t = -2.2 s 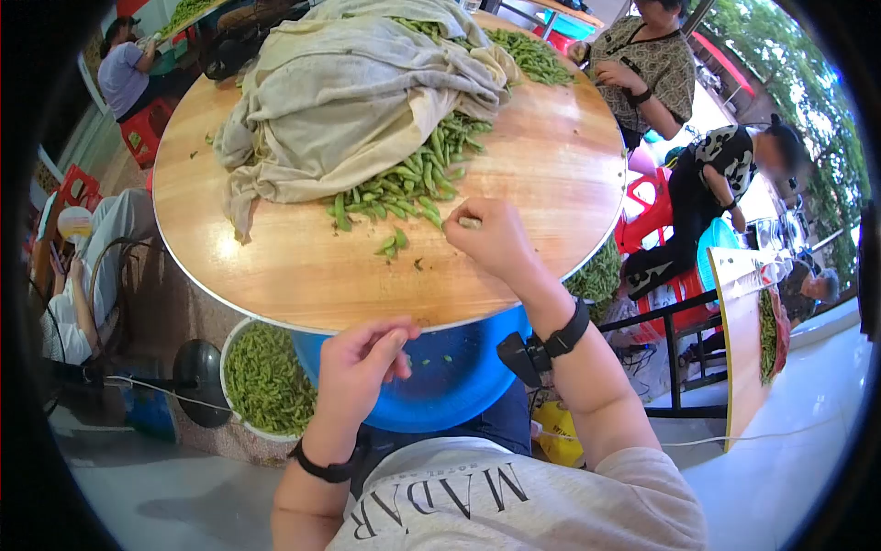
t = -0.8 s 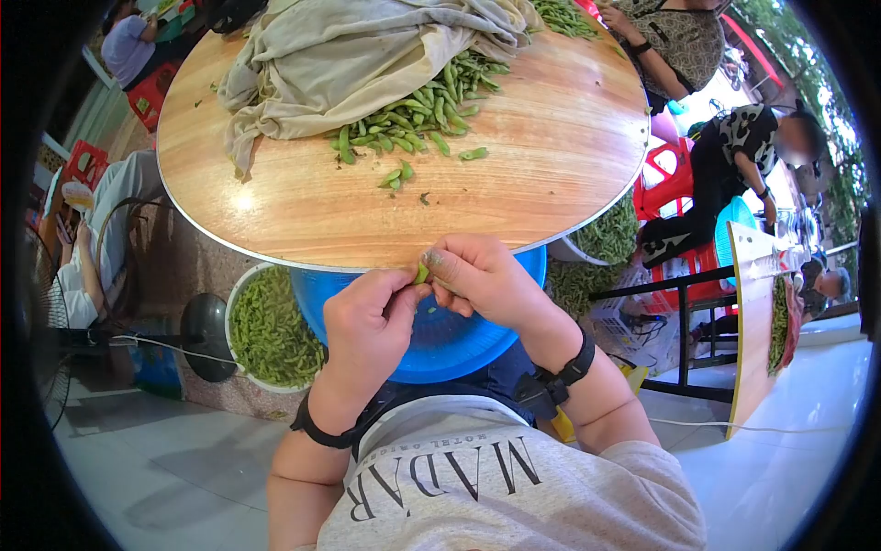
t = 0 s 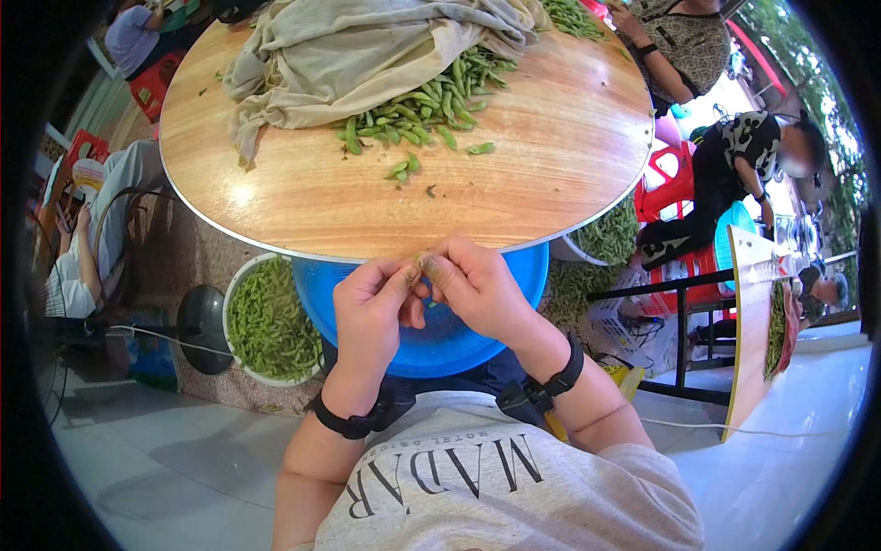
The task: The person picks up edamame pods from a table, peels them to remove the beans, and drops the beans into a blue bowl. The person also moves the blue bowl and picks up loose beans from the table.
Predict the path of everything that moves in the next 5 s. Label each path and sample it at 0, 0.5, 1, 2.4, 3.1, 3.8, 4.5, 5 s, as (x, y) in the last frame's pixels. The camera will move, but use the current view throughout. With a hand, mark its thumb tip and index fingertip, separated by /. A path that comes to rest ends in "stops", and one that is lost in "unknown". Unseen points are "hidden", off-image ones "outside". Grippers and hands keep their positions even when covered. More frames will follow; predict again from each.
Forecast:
green edamame pod: (420, 264) (425, 277) (431, 291) hidden hidden hidden hidden hidden
green edamame pod: hidden hidden hidden (401, 208) (410, 265) (414, 276) (430, 283) (426, 277)
left hand: (410, 268)/(417, 269) (411, 280)/(416, 264) (422, 297)/(428, 270) (403, 225)/(407, 201) (412, 278)/(398, 270) (398, 263)/(410, 272) (421, 285)/(419, 284) (416, 282)/(420, 273)
right hand: (427, 261)/(425, 273) (440, 277)/(442, 269) (442, 296)/(435, 282) (419, 207)/(420, 227) (422, 237)/(428, 279) (426, 272)/(430, 287) (450, 280)/(441, 263) (476, 116)/(480, 110)

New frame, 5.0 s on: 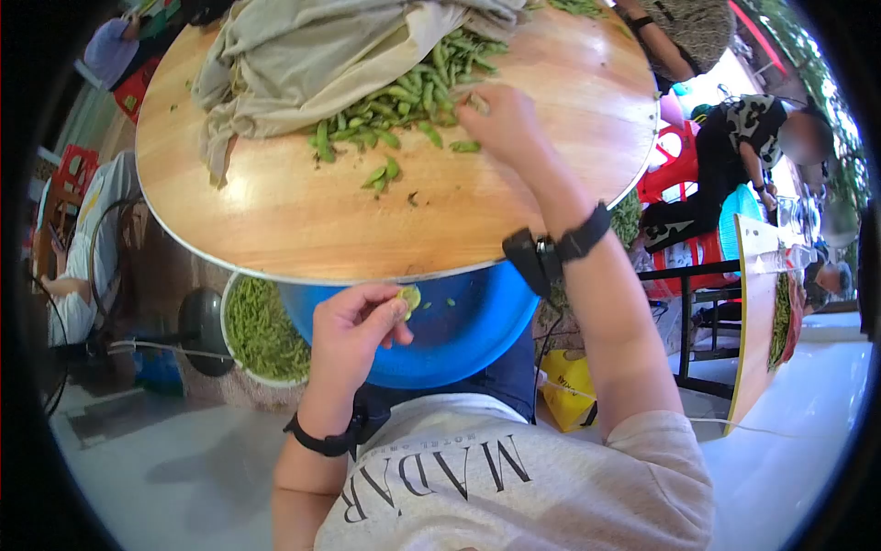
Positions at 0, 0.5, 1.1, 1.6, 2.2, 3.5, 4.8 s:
green edamame pod: (409, 299) (350, 311) hidden hidden hidden hidden hidden
green edamame pod: hidden (467, 140) (339, 340) (377, 346) (376, 333) (410, 335) hidden
left hand: (398, 304)/(402, 294) (347, 322)/(338, 311) (352, 355)/(346, 327) (382, 363)/(370, 350) (365, 337)/(377, 340) (404, 331)/(395, 316) (400, 333)/(404, 305)
right hand: (461, 110)/(465, 101) (481, 157)/(477, 153) (358, 348)/(363, 354) (381, 322)/(398, 355) (382, 334)/(399, 341) (416, 344)/(419, 324) (448, 307)/(443, 293)

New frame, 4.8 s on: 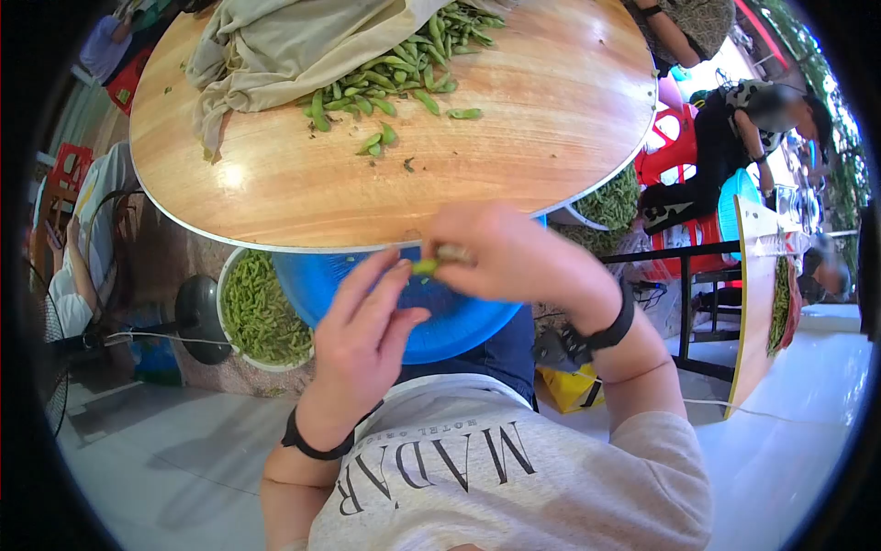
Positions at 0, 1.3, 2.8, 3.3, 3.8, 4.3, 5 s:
green edamame pod: (425, 266) (415, 335) hidden hidden hidden hidden hidden
green edamame pod: hidden hidden hidden hidden (369, 232) (387, 270) (386, 282)
left hand: (396, 298)/(400, 267) (414, 345)/(411, 335) (368, 263)/(372, 246) (407, 253)/(420, 242) (385, 255)/(386, 224) (387, 287)/(380, 274) (366, 280)/(380, 282)
right hand: (447, 270)/(441, 255) (415, 321)/(428, 346) (452, 69)/(465, 66) (450, 60)/(463, 55) (422, 223)/(421, 234) (392, 245)/(405, 280) (399, 282)/(410, 281)

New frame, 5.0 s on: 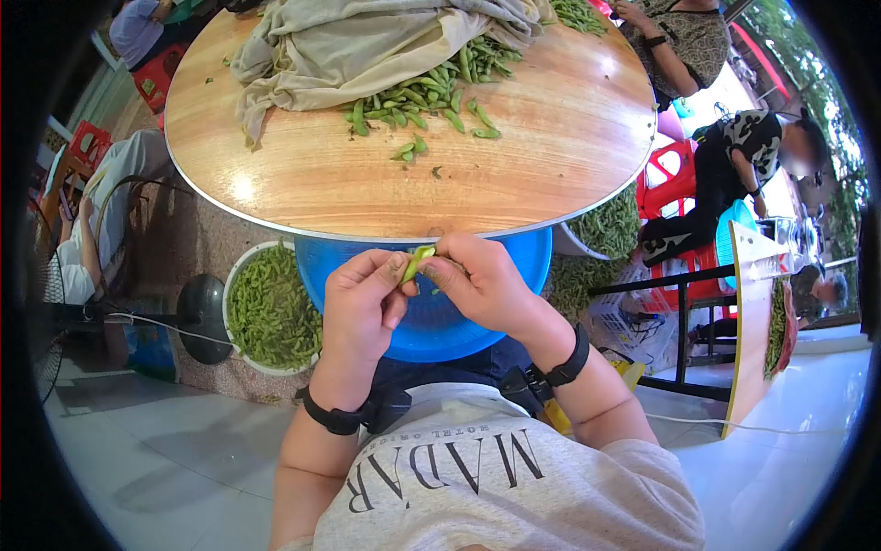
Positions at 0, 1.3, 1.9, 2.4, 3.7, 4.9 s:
green edamame pod: (416, 263) (438, 270) (436, 270) (427, 266) hidden hidden
green edamame pod: (486, 134) (486, 134) (486, 134) (486, 134) (485, 129) (431, 278)
left hand: (398, 259)/(410, 263) (423, 275)/(432, 272) (428, 288)/(429, 276) (411, 272)/(420, 272) (288, 287)/(284, 267) (425, 293)/(430, 272)
right hand: (428, 262)/(436, 265) (446, 274)/(448, 283) (444, 280)/(441, 281) (431, 280)/(431, 283) (493, 118)/(502, 117) (435, 257)/(438, 291)

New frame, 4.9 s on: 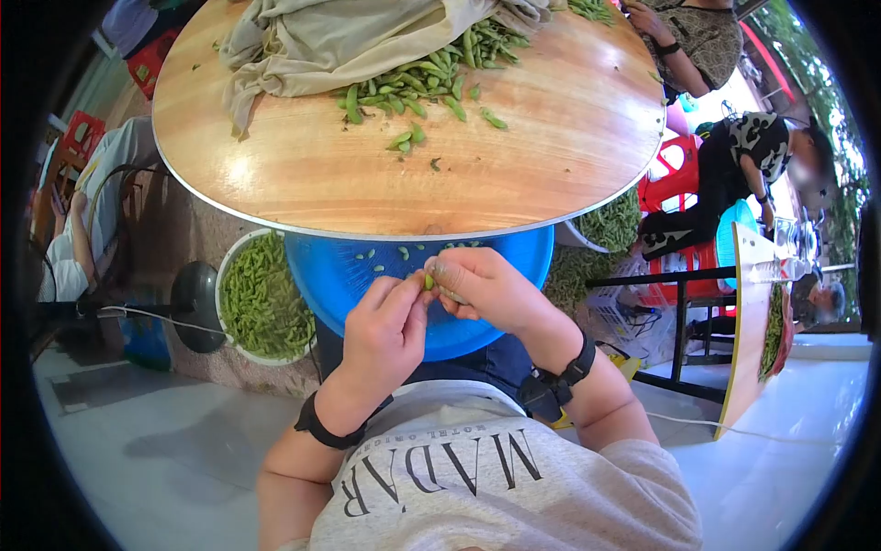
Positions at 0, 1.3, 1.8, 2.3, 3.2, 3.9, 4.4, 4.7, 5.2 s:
green edamame pod: (428, 280) (417, 295) (422, 312) (428, 309) hidden hidden hidden hidden hidden
green edamame pod: (494, 120) (494, 120) (494, 120) (494, 120) (494, 120) (438, 271) (416, 289) stops
left hand: (421, 298)/(426, 275) (406, 285)/(418, 301) (412, 299)/(421, 309) (413, 299)/(416, 307) (320, 276)/(321, 273) (431, 276)/(444, 251) (420, 304)/(412, 276) stops
right hand: (432, 259)/(434, 295) (429, 289)/(432, 308) (427, 307)/(430, 299) (436, 307)/(433, 303) (487, 258)/(478, 239) (458, 270)/(450, 262) (437, 273)/(425, 305) (430, 277)/(423, 303) (425, 275)/(426, 300)

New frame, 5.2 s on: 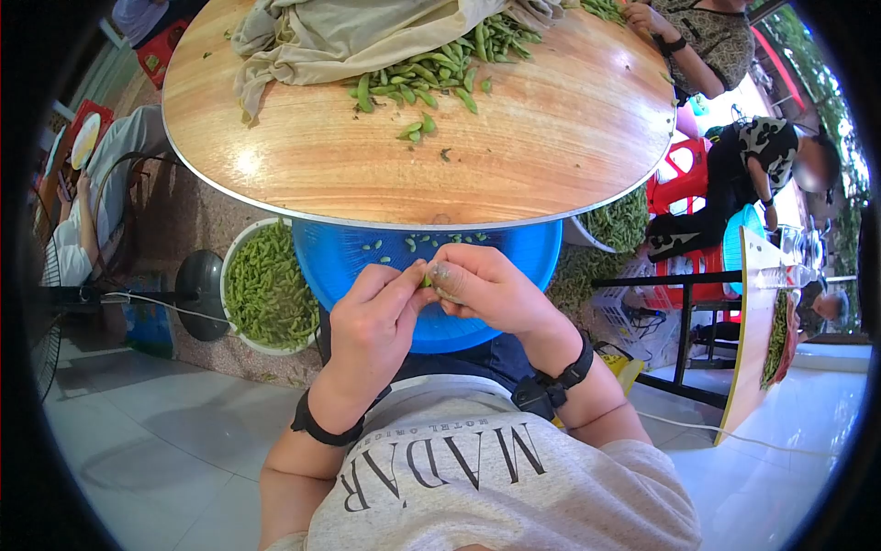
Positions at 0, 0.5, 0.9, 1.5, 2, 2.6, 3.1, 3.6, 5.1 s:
green edamame pod: (428, 278) (423, 276) (416, 274) (414, 292) hidden hidden hidden hidden hidden
short green edamame pod: (428, 124) (428, 124) (428, 124) (428, 124) (428, 124) (405, 232) (419, 282) (417, 276) (424, 284)
left hand: (423, 290)/(425, 262) (415, 272)/(421, 269) (400, 267)/(408, 278) (405, 300)/(411, 298) (275, 290)/(272, 277) (402, 244)/(393, 220) (421, 294)/(413, 278) (417, 292)/(416, 287) (426, 289)/(428, 291)
right hand: (433, 264)/(433, 289) (423, 268)/(430, 285) (427, 283)/(431, 276) (447, 281)/(445, 266) (461, 148)/(462, 138) (411, 211)/(408, 233) (427, 253)/(430, 297) (424, 277)/(441, 308) (432, 280)/(453, 294)

